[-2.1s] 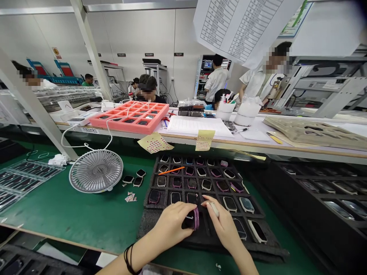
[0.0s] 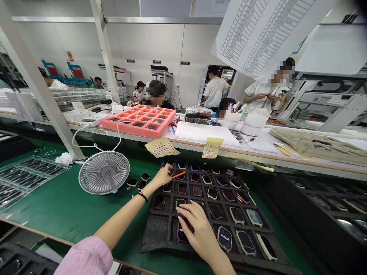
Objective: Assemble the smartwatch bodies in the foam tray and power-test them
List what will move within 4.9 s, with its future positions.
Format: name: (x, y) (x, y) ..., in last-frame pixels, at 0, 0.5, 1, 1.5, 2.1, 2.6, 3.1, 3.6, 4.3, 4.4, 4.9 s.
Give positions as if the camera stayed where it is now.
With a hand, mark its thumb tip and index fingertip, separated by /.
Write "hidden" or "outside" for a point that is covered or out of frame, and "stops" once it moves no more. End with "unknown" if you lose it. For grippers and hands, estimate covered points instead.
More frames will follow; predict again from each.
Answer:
orange pry tool: (178, 175) (154, 170) (133, 191) (138, 198) (141, 201) (136, 191) (118, 182) (131, 191) (141, 182) (150, 183) (155, 200)
purple smartwatch body: (159, 203) (159, 203) (155, 202) (166, 203) (168, 204) (166, 204) (162, 201) stops
left hand: (169, 177)/(172, 169) (155, 179)/(160, 173) (139, 208)/(142, 211) (154, 216)/(156, 232) (155, 217)/(158, 236) (151, 209)/(153, 227) (140, 198)/(139, 212) (141, 202)/(139, 214) (147, 196)/(152, 192) (157, 195)/(161, 192) (167, 207)/(171, 216)
right hand: (182, 218)/(176, 210) (165, 204)/(165, 201) (154, 203)/(152, 192) (164, 191)/(164, 197) (166, 191)/(167, 199) (166, 193)/(167, 201) unknown

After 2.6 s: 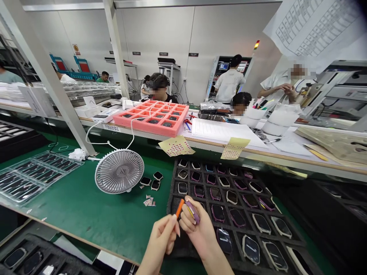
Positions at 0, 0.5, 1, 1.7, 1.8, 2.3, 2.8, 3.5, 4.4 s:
orange pry tool: (179, 209) (153, 195) (155, 200) (171, 189) (183, 191) (199, 215) (204, 216) (192, 204) (151, 199)
purple smartwatch body: (193, 212) (185, 207) (178, 203) stops
silver smartwatch body: (201, 208) (201, 208) (201, 208) (195, 205) (197, 205) (210, 208) (214, 211) (209, 211) (200, 208)
left hand: (175, 216)/(175, 234) (161, 201)/(158, 215) (159, 204)/(157, 216) (166, 198)/(169, 194) (176, 198)/(180, 194) (192, 214)/(195, 223) (201, 222)/(202, 234) (198, 212)/(194, 225) (157, 201)/(152, 213)

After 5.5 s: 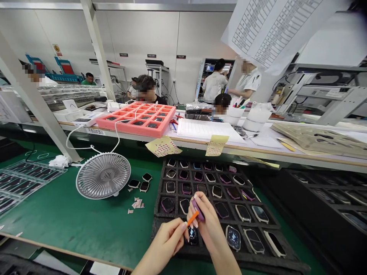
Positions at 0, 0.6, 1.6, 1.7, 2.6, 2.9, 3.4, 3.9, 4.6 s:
orange pry tool: (192, 218) (191, 218) (194, 219) (193, 218) (144, 196) (136, 199) (156, 198) (184, 212) (195, 218)
purple smartwatch body: (222, 210) (222, 210) (222, 210) (222, 210) (222, 210) (222, 210) (222, 206) (204, 207) (206, 214)
left hand: (186, 222)/(186, 240) (185, 221)/(186, 239) (190, 222)/(189, 240) (188, 220)/(188, 238) (146, 201)/(145, 209) (137, 204)/(136, 212) (155, 205)/(157, 209) (181, 217)/(182, 228) (191, 220)/(192, 237)
right hand: (194, 197)/(194, 201) (193, 197)/(193, 204) (198, 196)/(199, 202) (197, 197)/(197, 202) (199, 198)/(198, 199) (215, 203)/(216, 199) (216, 201)/(214, 198) (204, 199)/(199, 198) (201, 199)/(199, 207)

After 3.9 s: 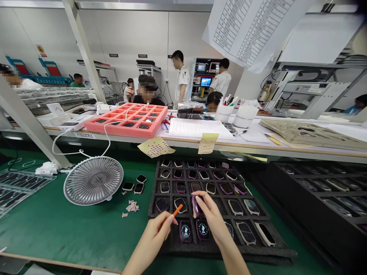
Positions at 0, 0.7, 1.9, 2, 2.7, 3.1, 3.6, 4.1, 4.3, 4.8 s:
orange pry tool: (177, 211) (188, 216) (187, 218) (177, 205) (141, 205) (133, 206) (173, 213) (192, 236) (192, 250) (189, 237)
purple smartwatch body: (196, 205) (196, 211) (193, 214) (190, 213) (217, 204) stops
silver smartwatch body: (236, 207) (236, 207) (236, 207) (236, 207) (236, 207) (236, 207) (235, 205) (210, 241) (217, 253) (235, 246)
left hand: (174, 216)/(176, 227) (184, 219)/(185, 235) (182, 218)/(184, 236) (180, 213)/(178, 226) (148, 205)/(141, 216) (136, 208)/(134, 215) (164, 219)/(167, 222) (186, 240)/(191, 227) (184, 251)/(192, 237) (181, 243)/(189, 229)
right hand: (196, 197)/(192, 196) (192, 197)/(190, 205) (189, 200)/(188, 207) (189, 200)/(187, 204) (213, 199)/(210, 200) (232, 201)/(233, 198) (231, 203)/(228, 200) (210, 235)/(203, 228) (217, 243)/(208, 232) (236, 237)/(230, 224)

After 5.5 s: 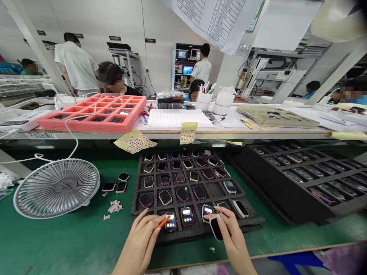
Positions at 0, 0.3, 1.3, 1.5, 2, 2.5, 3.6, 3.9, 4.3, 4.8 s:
orange pry tool: (164, 222) (188, 224) (179, 218) (179, 220) (167, 218) (113, 213) (182, 217) (184, 216) (184, 215) (183, 219)
silver smartwatch body: (216, 228) (191, 210) (185, 214) (184, 215) (177, 216) (215, 186) (214, 191) stops
silver smartwatch body: (230, 187) (230, 187) (230, 187) (230, 187) (230, 187) hidden (193, 201) (187, 210) (189, 210) (186, 215)
left hand: (158, 231)/(167, 220) (181, 229)/(184, 244) (175, 223)/(179, 239) (175, 224)/(178, 241) (175, 218)/(173, 229) (123, 213)/(119, 217) (177, 221)/(179, 232) (181, 221)/(184, 239) (181, 220)/(184, 238) (181, 222)/(182, 242)
right hand: (220, 216)/(214, 208) (191, 198)/(185, 199) (181, 199)/(180, 207) (179, 200)/(179, 210) (177, 205)/(173, 206) (211, 180)/(213, 181) (196, 193)/(194, 190) (185, 195)/(184, 199) (187, 194)/(186, 200) (183, 199)/(180, 204)

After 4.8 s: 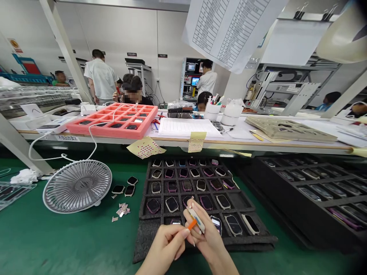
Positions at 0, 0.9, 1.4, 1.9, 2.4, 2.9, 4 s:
orange pry tool: (192, 225) (113, 211) (116, 208) (150, 207) (192, 222) (189, 223) (133, 211)
silver smartwatch body: (197, 219) (246, 197) (239, 199) stops
silver smartwatch body: (250, 224) (250, 224) (252, 217) (239, 214) (198, 217) (196, 220) hidden
left hand: (190, 228)/(190, 249) (119, 211)/(113, 221) (120, 209)/(118, 215) (152, 213)/(153, 219) (188, 225)/(189, 246) (186, 224)/(189, 243) (143, 212)/(136, 224)
right hand: (192, 205)/(189, 211) (243, 191)/(242, 192) (246, 215)/(248, 213) (233, 206)/(234, 208) (196, 202)/(194, 209) (192, 203)/(192, 211) unknown

